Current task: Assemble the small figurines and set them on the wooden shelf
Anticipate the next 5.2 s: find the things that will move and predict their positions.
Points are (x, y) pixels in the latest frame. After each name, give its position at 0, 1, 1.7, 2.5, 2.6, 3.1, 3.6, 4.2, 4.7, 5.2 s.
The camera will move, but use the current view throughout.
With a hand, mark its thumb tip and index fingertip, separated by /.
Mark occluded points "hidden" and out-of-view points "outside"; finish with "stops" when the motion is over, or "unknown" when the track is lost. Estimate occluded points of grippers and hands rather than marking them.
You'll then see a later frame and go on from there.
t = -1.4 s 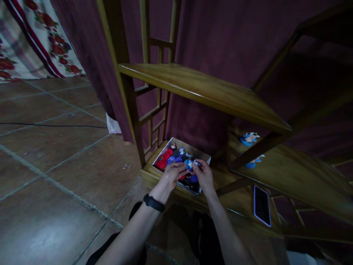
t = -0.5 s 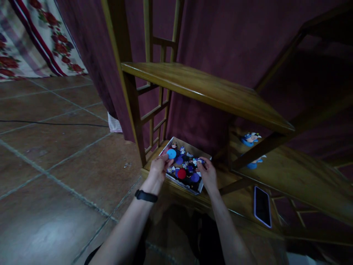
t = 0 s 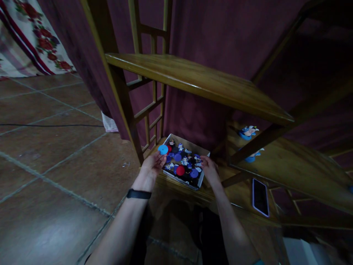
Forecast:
light blue round base: (163, 149) (168, 150) (173, 153) (183, 159) (184, 159) (184, 161) (185, 162) (185, 162) (187, 175) (254, 239)
small white and pink figurine: hidden hidden hidden (193, 154) (192, 154) (191, 156) (190, 157) (189, 159) (189, 170) (257, 232)
left hand: (161, 153)/(161, 151) (165, 153)/(165, 152) (170, 156)/(170, 154) (181, 160)/(180, 160) (182, 160)/(181, 160) (184, 159)/(183, 160) (185, 160)/(183, 162) (185, 161)/(183, 162) (185, 173)/(185, 169) (243, 230)/(241, 219)
right hand: (204, 162)/(200, 157) (199, 168)/(195, 165) (193, 169)/(193, 163) (191, 159)/(192, 153) (190, 159)/(191, 152) (188, 160)/(189, 153) (188, 162)/(187, 155) (189, 163)/(187, 155) (192, 175)/(188, 169) (271, 246)/(263, 235)

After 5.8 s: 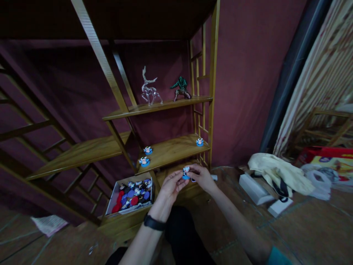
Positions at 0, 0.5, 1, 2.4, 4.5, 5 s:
light blue round base: (186, 177) (187, 170) (189, 164) (194, 140) stops
small white and pink figurine: (186, 170) (186, 164) (188, 159) (194, 135) stops
left hand: (184, 174)/(183, 172) (191, 171)/(188, 164) (193, 164)/(190, 159) (197, 144)/(197, 138) (203, 146)/(199, 138) (202, 147)/(197, 137)
right hand: (188, 174)/(185, 168) (193, 165)/(191, 160) (194, 160)/(192, 158) unknown

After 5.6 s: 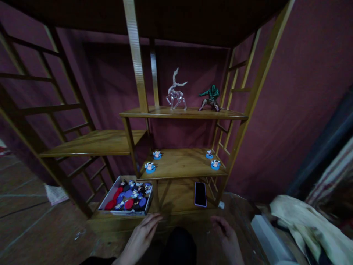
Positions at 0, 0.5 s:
left hand: (156, 227)/(164, 219) (117, 250)/(127, 240)
right hand: (214, 224)/(210, 220) (149, 172)/(150, 162)

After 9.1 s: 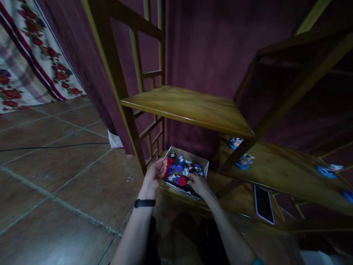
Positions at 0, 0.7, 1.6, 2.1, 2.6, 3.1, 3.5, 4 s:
red round base: (182, 181) (187, 170) (167, 163) (164, 165) hidden hidden hidden hidden
purple round base: (196, 184) (196, 184) (196, 184) (196, 184) (196, 184) (196, 184) (195, 184) (188, 171)
small white and purple figurine: hidden hidden hidden hidden (189, 166) (174, 164) (172, 164) (181, 169)
left hand: (164, 164)/(164, 161) (180, 169)/(180, 167) (168, 167)/(166, 162) (166, 168)/(166, 162) (177, 171)/(178, 167) (178, 167)/(175, 164) (174, 166)/(171, 164) (180, 164)/(178, 168)
right hand: (189, 182)/(186, 178) (184, 175)/(186, 166) (174, 180)/(169, 176) (177, 184)/(174, 180) (187, 171)/(187, 165) (190, 168)/(188, 163) (196, 182)/(193, 180) (189, 170)/(191, 170)

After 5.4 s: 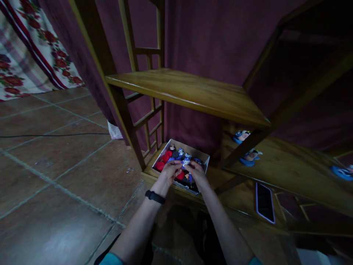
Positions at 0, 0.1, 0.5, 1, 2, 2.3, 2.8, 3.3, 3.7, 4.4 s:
purple round base: (185, 166) (185, 166) (186, 166) (185, 166) (185, 167) (183, 167) (184, 164) (182, 165) (192, 170) (327, 166)
small white and purple figurine: (186, 162) (187, 161) (190, 158) (188, 159) (187, 161) (185, 161) (185, 159) (184, 161) (193, 166) (326, 163)
left hand: (183, 164)/(181, 163) (183, 164)/(181, 162) (184, 163)/(182, 162) (182, 162)/(181, 162) (182, 164)/(180, 163) (181, 164)/(179, 164) (182, 163)/(180, 161) (182, 166)/(179, 163) (184, 169)/(183, 163) (175, 166)/(176, 161)
right hand: (186, 165)/(184, 162) (187, 163)/(186, 161) (190, 162)/(188, 160) (188, 163)/(187, 161) (187, 163)/(185, 162) (184, 165)/(183, 164) (185, 163)/(184, 161) (184, 165)/(182, 162) (190, 170)/(189, 164) (311, 166)/(308, 157)

